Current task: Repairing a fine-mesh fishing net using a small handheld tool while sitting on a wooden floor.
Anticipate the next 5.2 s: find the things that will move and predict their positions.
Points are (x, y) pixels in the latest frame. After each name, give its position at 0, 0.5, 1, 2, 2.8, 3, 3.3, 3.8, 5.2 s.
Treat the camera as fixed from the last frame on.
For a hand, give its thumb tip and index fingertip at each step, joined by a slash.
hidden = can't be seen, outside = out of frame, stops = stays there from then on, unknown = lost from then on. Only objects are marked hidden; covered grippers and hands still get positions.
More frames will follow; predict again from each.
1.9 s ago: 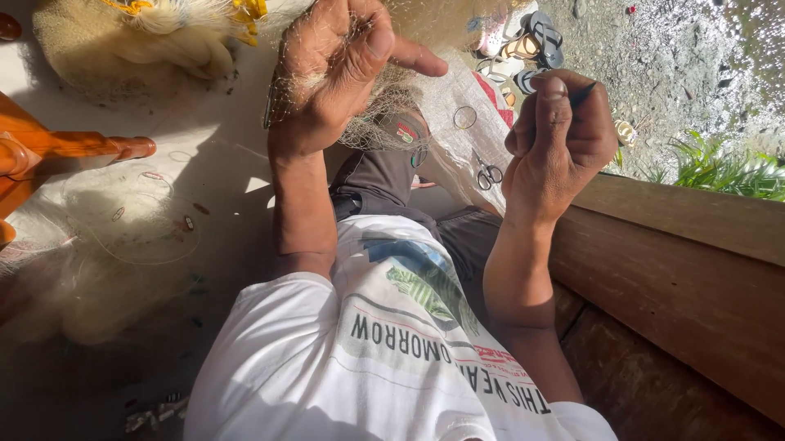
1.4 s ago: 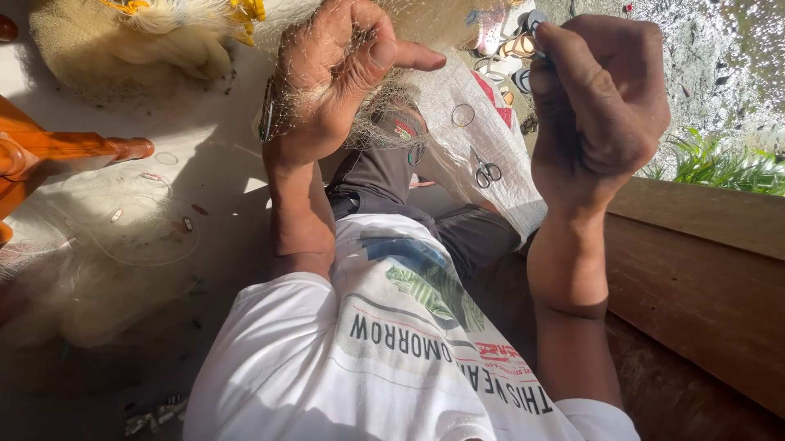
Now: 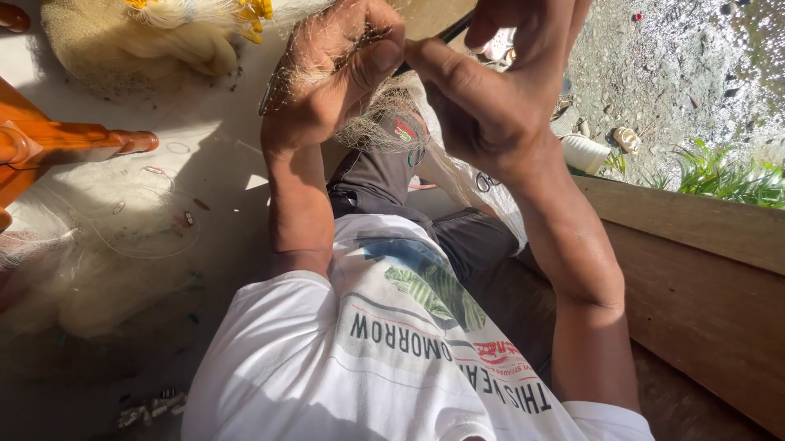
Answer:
small black tweezer-like tool: (444, 36) (304, 293) (420, 148) (493, 163) (485, 179) (486, 200) (461, 213) (437, 217) (480, 211)
left hand: (395, 52)/(398, 49) (384, 57)/(385, 79) (402, 70)/(410, 81) (412, 73)/(416, 81) (403, 62)/(408, 71) (408, 68)/(413, 72) (412, 75)/(422, 77) (412, 89)/(395, 90) (393, 83)/(394, 70)
right hand: (416, 39)/(407, 36) (303, 273)/(307, 278) (431, 143)/(439, 110) (483, 169)/(477, 146) (458, 176)/(459, 161) (460, 192)/(460, 180) (437, 201)/(435, 190) (414, 201)/(408, 187) (457, 213)/(456, 204)

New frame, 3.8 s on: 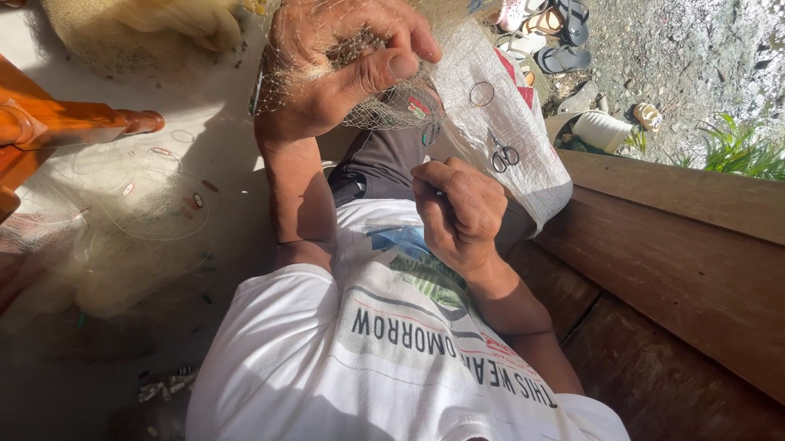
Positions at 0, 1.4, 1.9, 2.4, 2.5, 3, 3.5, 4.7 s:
fine-mesh fishing net: (374, 98) (387, 94) (384, 101) (379, 104) (379, 105) (369, 104) (354, 76) (358, 75)
small black tweezer-like tool: (446, 206) (494, 202) (560, 172) (603, 164) (613, 161) (593, 142) (483, 114) (482, 84)
left hand: (422, 65)/(403, 66) (400, 58)/(401, 43) (396, 76)/(393, 74) (405, 83)/(393, 62) (404, 82)/(395, 61) (404, 72)/(402, 56) (411, 69)/(415, 41) (420, 97)/(404, 81)
right hand: (421, 188)/(416, 174) (469, 204)/(467, 193) (539, 180)/(531, 175) (580, 169)/(576, 173) (586, 166)/(585, 170) (572, 138)/(567, 141) (444, 80)/(446, 57) (448, 79)/(443, 81)

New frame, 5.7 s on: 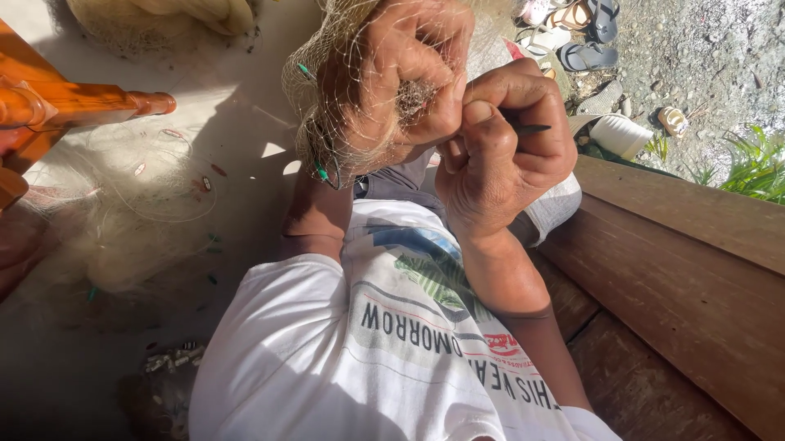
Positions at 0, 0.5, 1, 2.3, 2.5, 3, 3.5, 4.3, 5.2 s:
fine-mesh fishing net: (374, 92) (379, 80) (368, 71) (363, 69) (363, 69) (363, 70) (371, 77) (385, 46) (359, 49)
small black tweezer-like tool: (520, 127) (526, 117) (560, 114) (504, 78) (502, 78) (499, 78) (498, 94) (531, 83) (513, 83)
left hand: (477, 99)/(451, 93) (459, 80)/(434, 73) (441, 75)/(421, 61) (431, 84)/(411, 67) (436, 86)/(410, 68) (434, 85)/(407, 74) (448, 67)/(425, 71) (454, 70)/(468, 9) (469, 28)/(477, 9)
right hand: (489, 110)/(483, 110) (491, 98)/(489, 99) (519, 84)/(536, 62) (496, 50)/(477, 58) (500, 51)/(478, 58) (495, 50)/(479, 63) (522, 48)/(469, 25) (498, 64)/(490, 49) (476, 63)/(473, 51)

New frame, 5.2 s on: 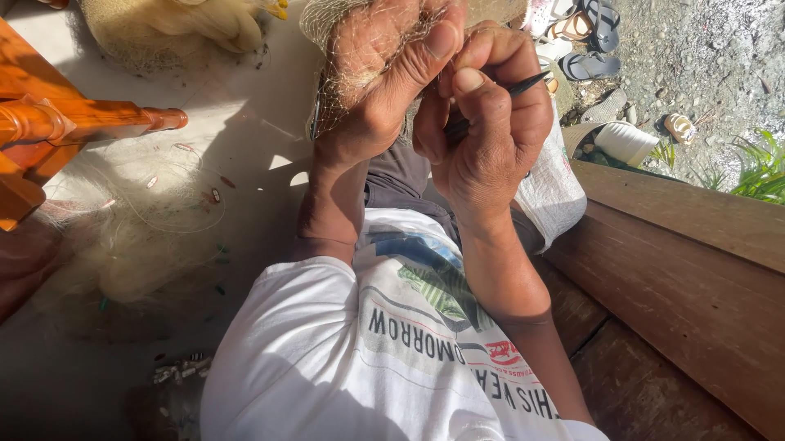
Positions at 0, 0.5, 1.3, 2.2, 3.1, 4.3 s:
fine-mesh fishing net: (365, 61) (371, 59) (402, 38) (389, 49) (386, 48) (387, 59)
small black tweezer-like tool: (510, 93) (514, 102) (524, 101) (551, 109) (525, 108) (537, 116)
left hand: (468, 42)/(476, 25) (462, 50)/(469, 23) (502, 8)/outside (457, 19)/(473, 16) (445, 50)/(452, 24) (465, 51)/(476, 45)
right hand: (475, 74)/(472, 64) (476, 72)/(473, 59) (492, 64)/(492, 50) (532, 64)/(526, 54) (475, 55)/(475, 40) (497, 78)/(495, 86)

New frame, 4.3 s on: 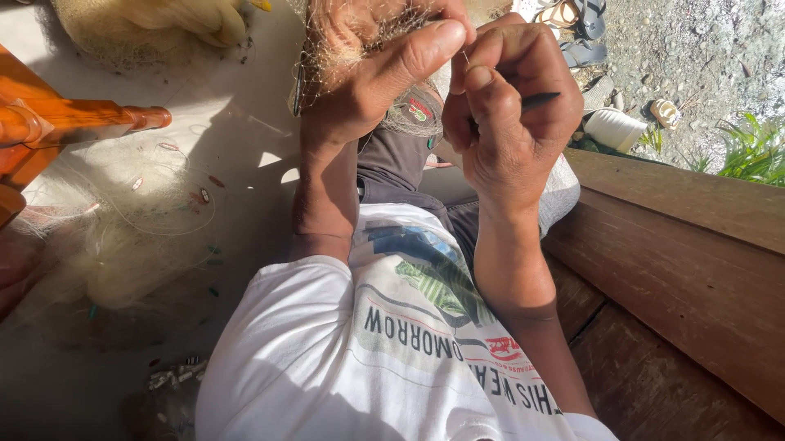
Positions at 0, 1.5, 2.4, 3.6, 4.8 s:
fine-mesh fishing net: (368, 49) (356, 64) (348, 74) (346, 91) (385, 52)
small black tweezer-like tool: (525, 104) (522, 88) (536, 81) (518, 78) (609, 221)
left hand: (448, 38)/(460, 32) (450, 33)/(461, 27) (458, 39)/(453, 37) (440, 94)/(439, 83) (437, 48)/(438, 20)
right hand: (482, 66)/(480, 74) (530, 27)/(492, 10) (498, 34)/(482, 58) (482, 49)/(474, 60) (576, 190)/(575, 188)

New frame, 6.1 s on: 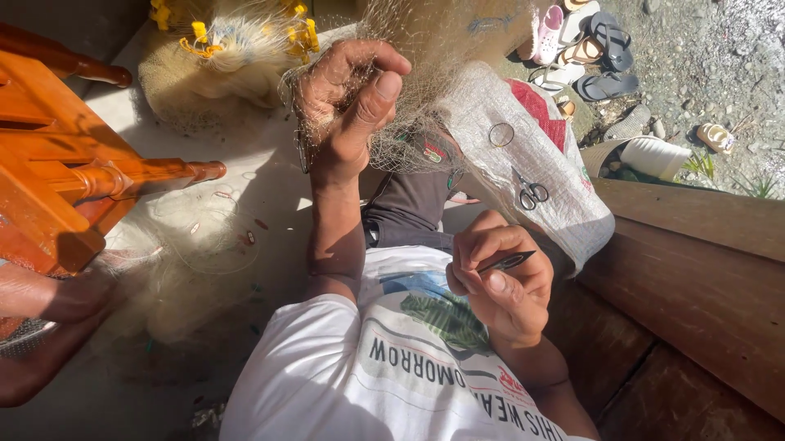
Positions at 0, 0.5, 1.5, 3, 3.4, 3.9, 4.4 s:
fine-mesh fishing net: (399, 92) (386, 75) (385, 75) (346, 68) (357, 71) (372, 74) (383, 85)
small black tweezer-like tool: (505, 262) (460, 275) (362, 279) (402, 85) (400, 119) (502, 203) (436, 220)
left hand: (392, 86)/(398, 67) (376, 103)/(376, 80) (433, 118)/(426, 108) (372, 100)/(384, 94) (397, 99)/(396, 82) (405, 108)/(403, 94) (419, 121)/(419, 117)
right hand: (495, 279)/(477, 256) (458, 288)/(437, 273) (337, 265)/(323, 236) (403, 89)/(407, 72) (402, 147)/(396, 133) (493, 207)/(497, 178) (417, 216)/(409, 211)

